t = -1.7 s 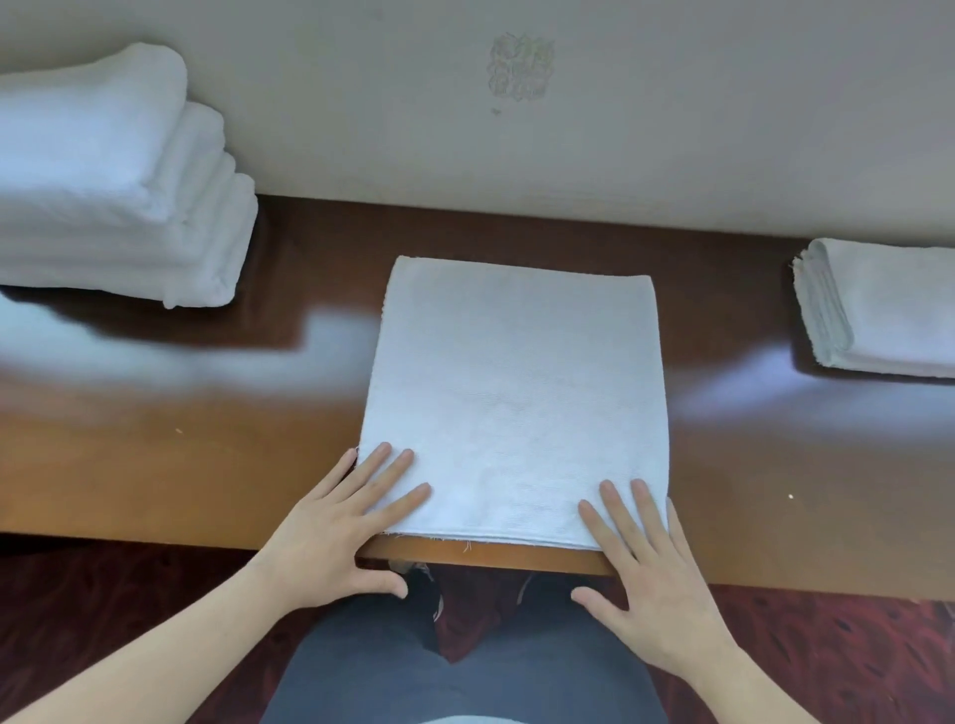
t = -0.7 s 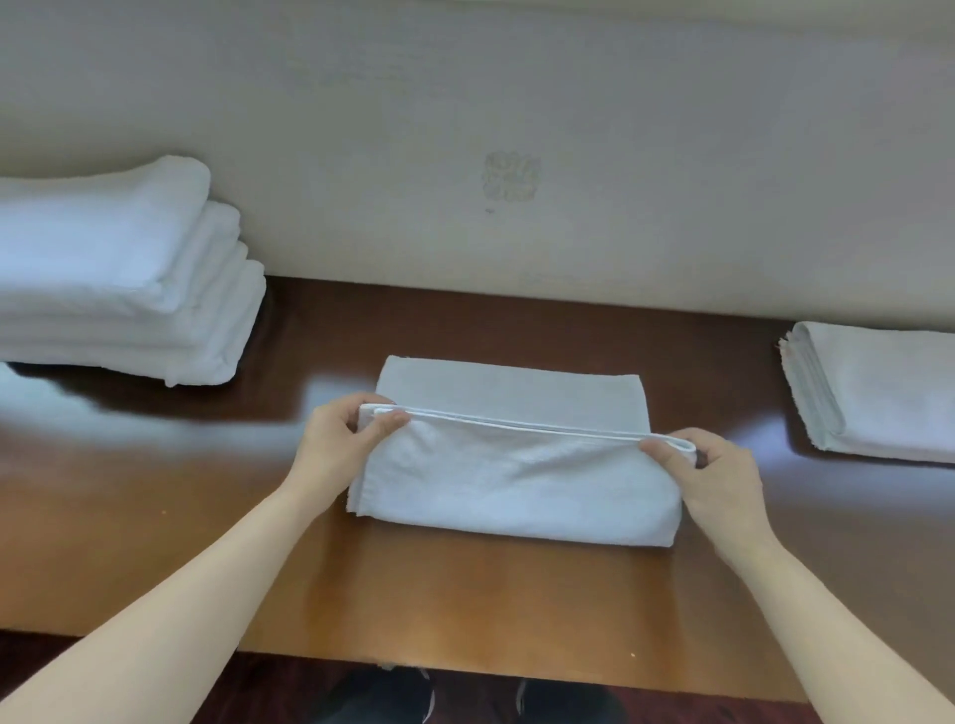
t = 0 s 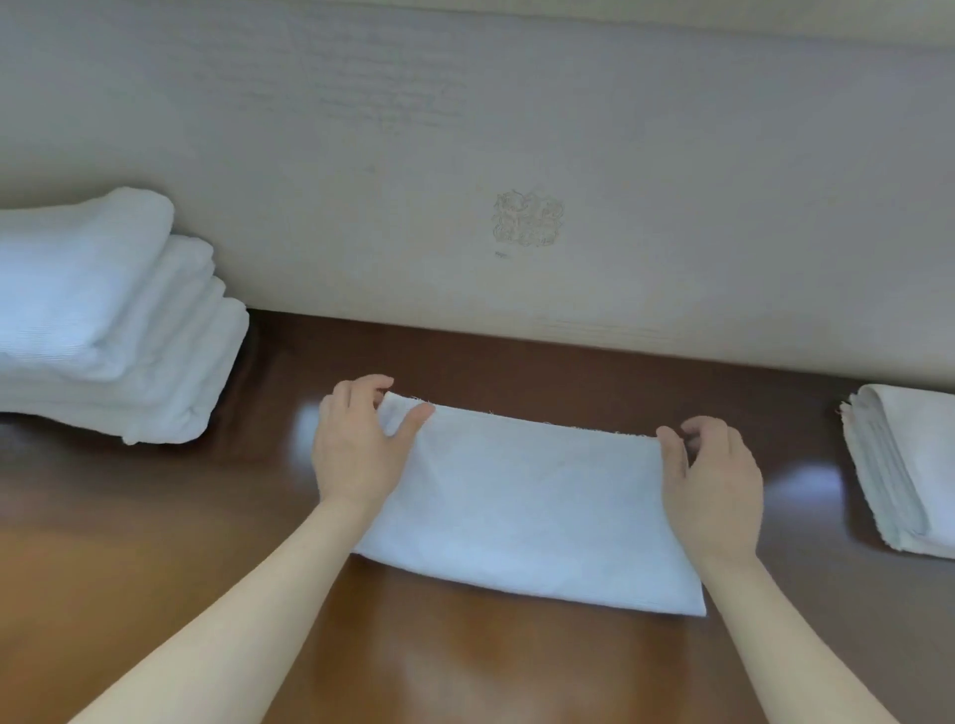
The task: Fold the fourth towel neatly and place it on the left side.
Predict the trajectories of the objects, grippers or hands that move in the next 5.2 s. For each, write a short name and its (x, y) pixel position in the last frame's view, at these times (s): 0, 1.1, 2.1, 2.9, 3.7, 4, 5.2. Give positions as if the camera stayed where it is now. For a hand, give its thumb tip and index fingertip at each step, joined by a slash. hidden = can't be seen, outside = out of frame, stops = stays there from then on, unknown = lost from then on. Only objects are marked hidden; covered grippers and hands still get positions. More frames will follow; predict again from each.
thin white towel: (530, 508) (518, 503) (531, 533) outside outside outside outside
left hand: (424, 403)/(395, 388) (361, 496)/(356, 457) (405, 454)/(369, 457) outside outside outside outside
right hand: (669, 432)/(685, 436) (643, 516)/(689, 474) (690, 471)/(701, 526) (14, 69)/(61, 180) outside outside/(46, 208) outside/(42, 211)

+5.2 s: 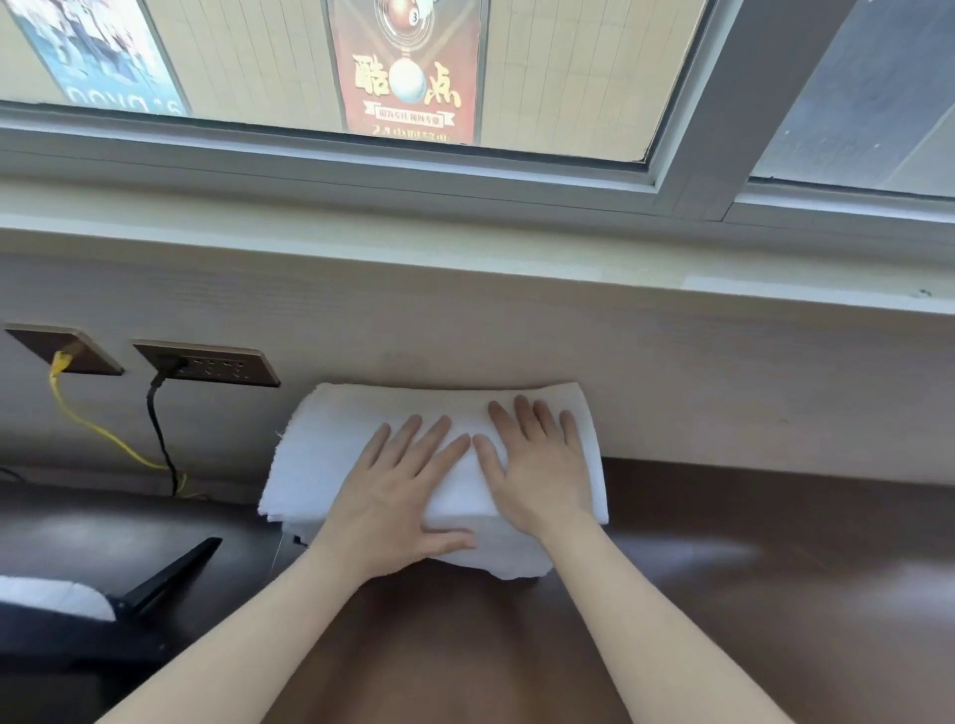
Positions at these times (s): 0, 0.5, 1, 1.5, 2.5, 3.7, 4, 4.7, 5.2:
left hand: (476, 533)/(463, 439) (413, 537)/(415, 418) (253, 549)/(304, 443) outside/(933, 570) outside outside outside outside outside
right hand: (481, 438)/(494, 402) (550, 430)/(549, 401) (590, 451)/(597, 405) outside outside outside outside outside outside

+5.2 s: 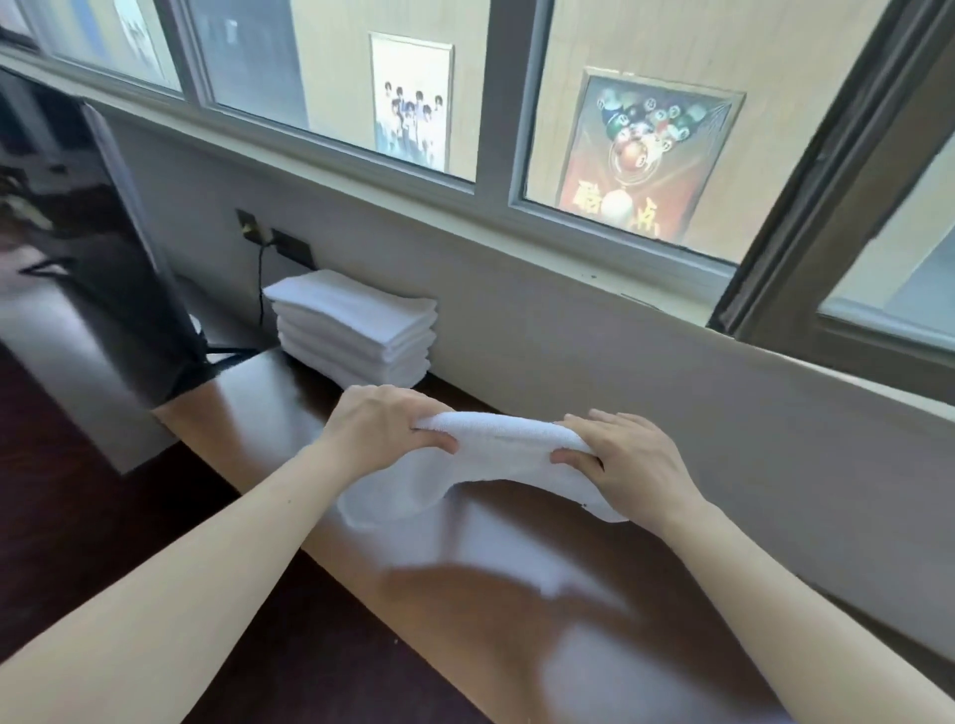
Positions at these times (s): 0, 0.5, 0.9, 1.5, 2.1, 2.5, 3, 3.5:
thick folded white towel: (489, 452) (361, 306) (336, 233) (338, 282) (348, 285) (360, 226) (347, 289) (354, 297)
left hand: (461, 440)/(460, 420) (323, 273)/(329, 260) (299, 192)/(307, 189) (296, 285)/(306, 270) (284, 292)/(312, 267) (313, 203)/(329, 181) (291, 293)/(315, 271) (334, 282)/(355, 271)
right hand: (555, 447)/(554, 424) (402, 279)/(420, 286) (361, 206)/(379, 222) (346, 299)/(365, 291) (361, 307)/(369, 282) (385, 229)/(390, 202) (343, 315)/(366, 296) (348, 282)/(379, 280)

